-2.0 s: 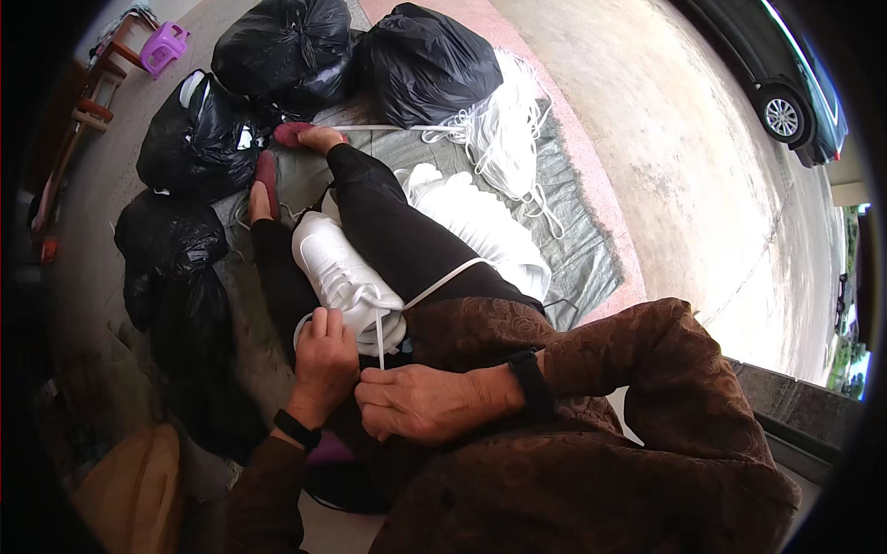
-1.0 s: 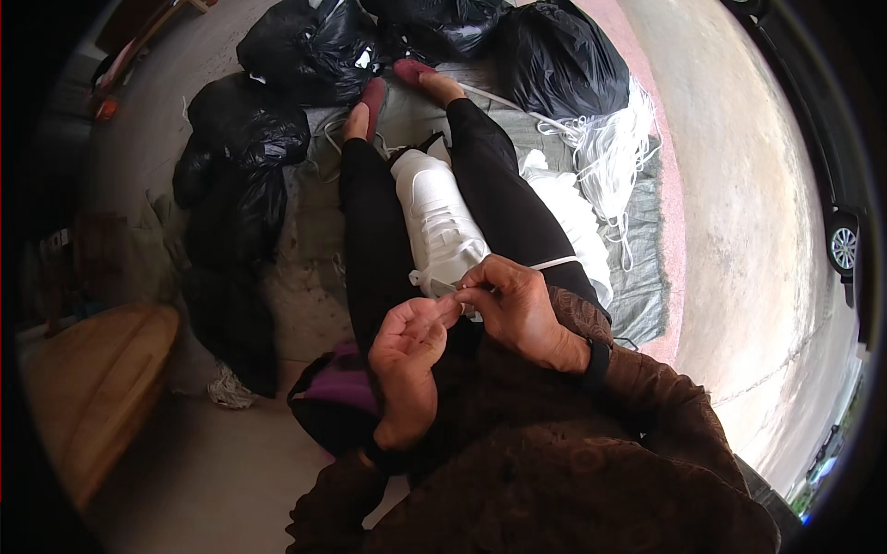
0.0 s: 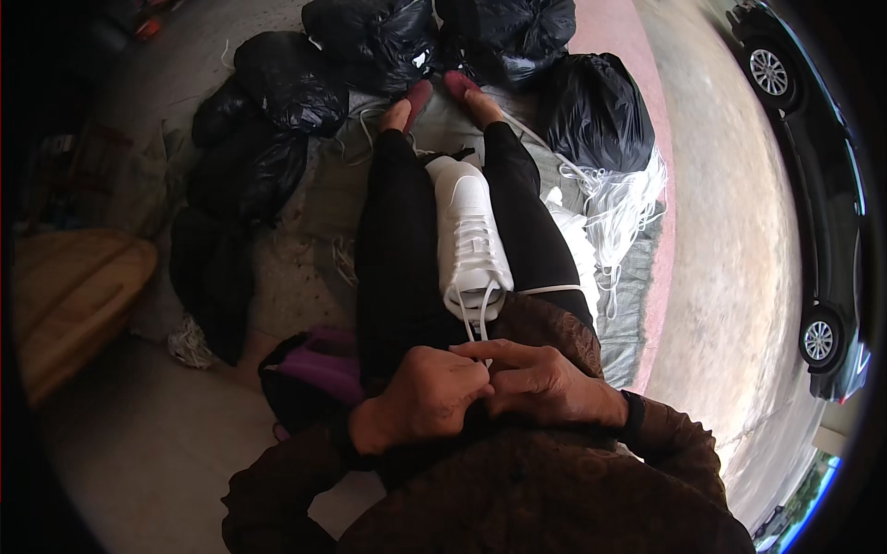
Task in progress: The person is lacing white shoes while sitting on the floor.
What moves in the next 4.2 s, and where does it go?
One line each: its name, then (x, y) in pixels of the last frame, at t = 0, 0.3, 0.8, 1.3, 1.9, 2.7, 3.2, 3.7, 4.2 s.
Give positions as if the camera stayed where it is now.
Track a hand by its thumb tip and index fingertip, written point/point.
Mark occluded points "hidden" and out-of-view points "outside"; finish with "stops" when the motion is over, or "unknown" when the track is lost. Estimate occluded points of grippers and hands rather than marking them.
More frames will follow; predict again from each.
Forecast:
white shoelace: (478, 316) (483, 318) (499, 321) (476, 304) (473, 294) (475, 248) (505, 238) stops
white shoe upper: hidden hidden hidden hidden hidden hidden hidden (641, 360) (639, 405)
white shoe upper: hidden hidden hidden hidden hidden hidden (557, 337) (627, 369) (628, 393)
left hand: (484, 384)/(469, 384) (463, 273)/(451, 272) (461, 277)/(456, 275) (456, 308)/(457, 306) (455, 300)/(457, 307) (432, 244)/(427, 227) (382, 257)/(377, 241) (529, 301)/(541, 271) (597, 385)/(604, 378)
right hand: (488, 396)/(492, 389) (478, 392)/(488, 384) (484, 394)/(493, 384) (446, 390)/(460, 376) (480, 330)/(481, 323) (466, 299)/(470, 288) (572, 327)/(585, 306) (656, 327)/(652, 322) (648, 362)/(645, 367)

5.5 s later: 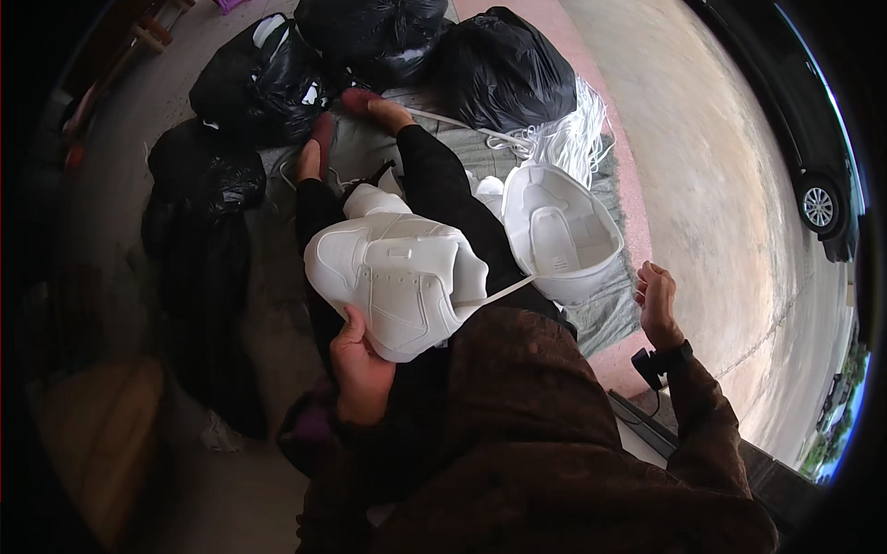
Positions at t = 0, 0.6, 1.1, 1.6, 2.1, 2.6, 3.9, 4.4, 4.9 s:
white shoe upper: (395, 284) (410, 290) (411, 295) (408, 297) (375, 295) (368, 319) (373, 313) (362, 306) (358, 301)
left hand: (348, 302)/(374, 283) (350, 292)/(378, 279) (394, 362)/(365, 341) (442, 345)/(426, 328) (371, 341)/(371, 312) (355, 362)/(347, 343) (389, 369)/(385, 349) (362, 333)/(369, 322) (362, 327)/(368, 317)
right hand: (641, 262)/(636, 264) (507, 330)/(484, 311) (457, 354)/(448, 347) (473, 319)/(470, 317) (504, 203)/(504, 198) (458, 233)/(437, 224) (461, 217)/(469, 218) (540, 200)/(534, 200) (525, 195)/(521, 191)

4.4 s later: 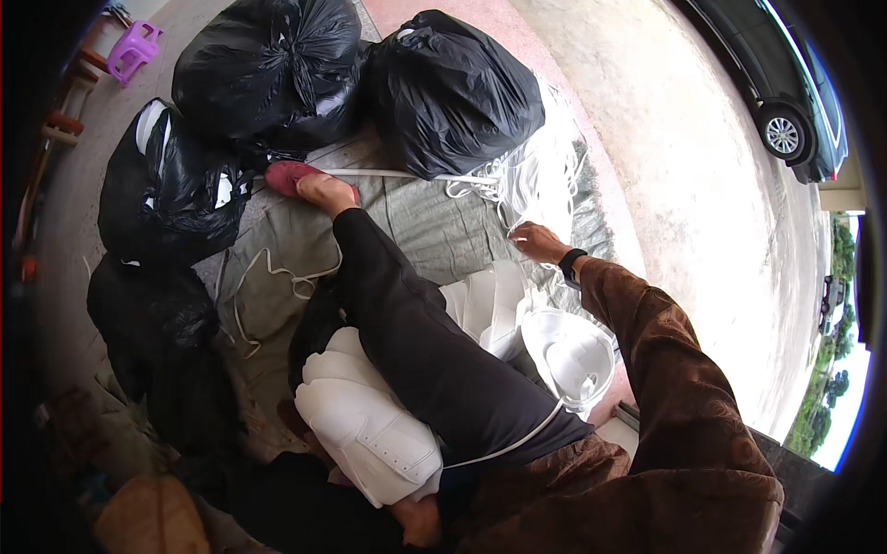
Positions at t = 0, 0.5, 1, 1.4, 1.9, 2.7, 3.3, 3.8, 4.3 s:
white shoe upper: (371, 443) (362, 436) (356, 408) (366, 413) (383, 426) (400, 357) (381, 355) (391, 365) (390, 396)
white shoelace: hidden hidden hidden hidden hidden (480, 457) (481, 427) (493, 404) (506, 377)
left hand: (385, 477)/(383, 452) (381, 467)/(380, 445) (401, 453)/(377, 440) (381, 458)/(375, 444) (390, 471)/(382, 455) (434, 421)/(427, 398) (417, 426)/(429, 403) (448, 501)/(440, 482) (425, 462)/(374, 458)
right hand: (518, 242)/(511, 241) (503, 248)/(497, 243) (526, 261)/(523, 257) (522, 259)/(510, 248) (521, 258)/(509, 250) (459, 447)/(460, 444) (446, 422)/(445, 399) (432, 416)/(434, 397) (446, 419)/(450, 414)

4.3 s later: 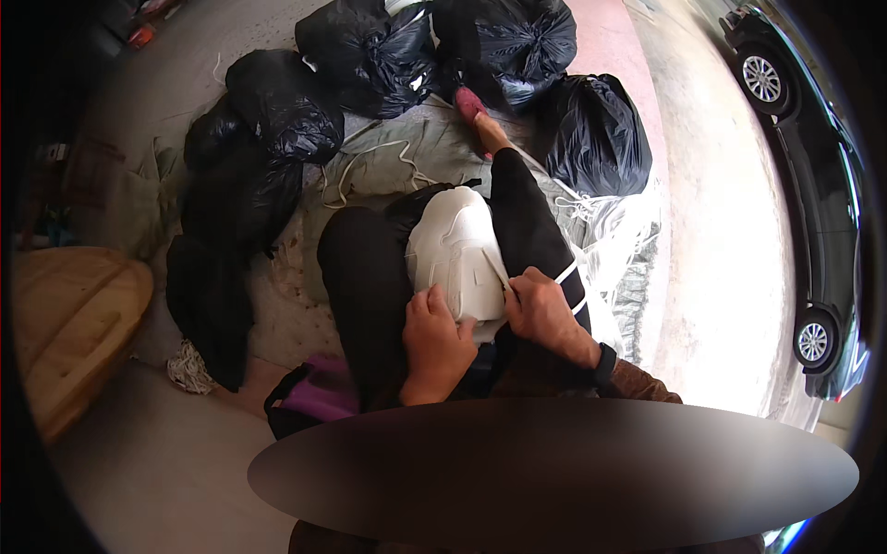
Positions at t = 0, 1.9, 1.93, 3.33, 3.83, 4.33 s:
white shoelace: (574, 277) (500, 208) (499, 207) (483, 192) (479, 190) (477, 185)
left hand: (469, 321)/(439, 284) (225, 279)/(231, 271) (279, 272)/(284, 266) (465, 289)/(443, 268) (439, 270)/(439, 235) (440, 272)/(443, 235)
right hand: (509, 293)/(513, 293) (635, 252)/(634, 273) (605, 259)/(609, 281) (494, 254)/(503, 251) (471, 260)/(481, 238) (456, 277)/(485, 226)

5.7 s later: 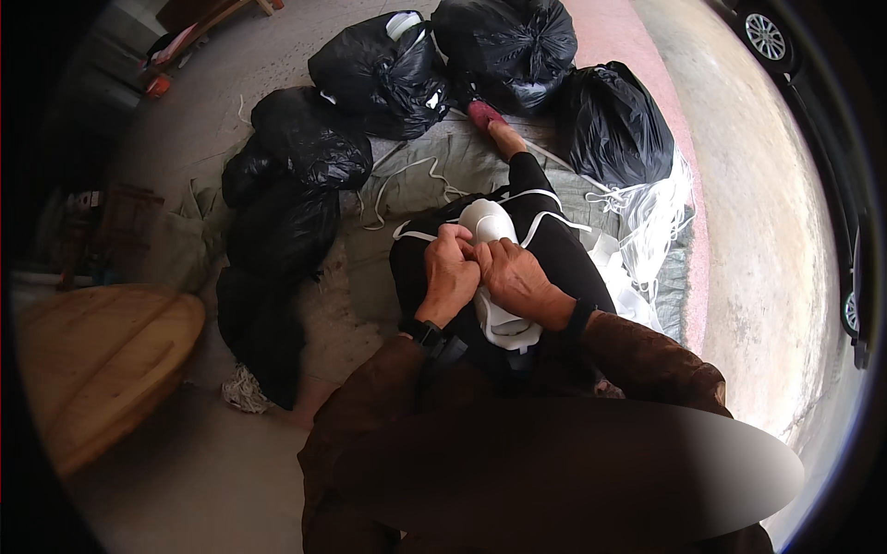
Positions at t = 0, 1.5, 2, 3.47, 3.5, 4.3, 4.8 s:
white shoelace: (527, 194) (559, 183) (566, 193) (536, 227) (536, 227) (514, 245) (489, 289)
left hand: (476, 257)/(465, 234) (513, 274)/(503, 261) (494, 271)/(489, 263) (448, 271)/(456, 270) (448, 271)/(457, 270) (461, 276)/(471, 273) (459, 256)/(473, 255)
right hand: (484, 269)/(482, 254) (527, 281)/(521, 268) (500, 285)/(500, 274) (512, 280)/(501, 265) (514, 279)/(502, 262) (483, 320)/(477, 316) (475, 298)/(479, 292)

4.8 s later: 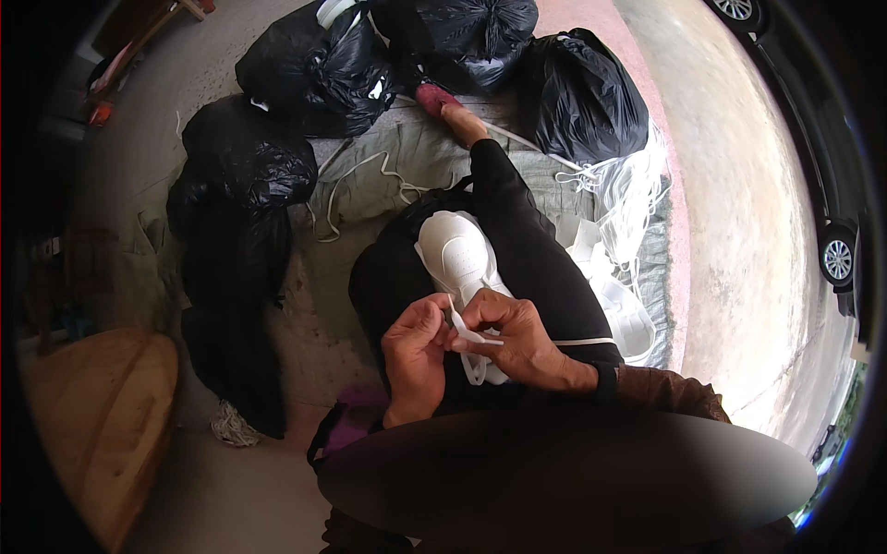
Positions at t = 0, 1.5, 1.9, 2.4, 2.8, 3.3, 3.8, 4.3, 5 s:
white shoe upper: (467, 277) (467, 311) (495, 279) (477, 287) (473, 289) (463, 299) (465, 300) (472, 297) (466, 300)
white shoelace: (468, 332) (500, 299) (641, 230) (477, 300) (479, 290) (478, 289) (474, 284) stops
left hand: (428, 300)/(444, 293) (454, 259)/(454, 245) (497, 311)/(467, 264) (222, 389)/(222, 378) (459, 298)/(453, 284) (457, 291)/(451, 287) (178, 336)/(181, 359) (285, 329)/(292, 322) (448, 315)/(446, 308)
right hand: (454, 345)/(458, 337) (598, 148)/(586, 134) unknown

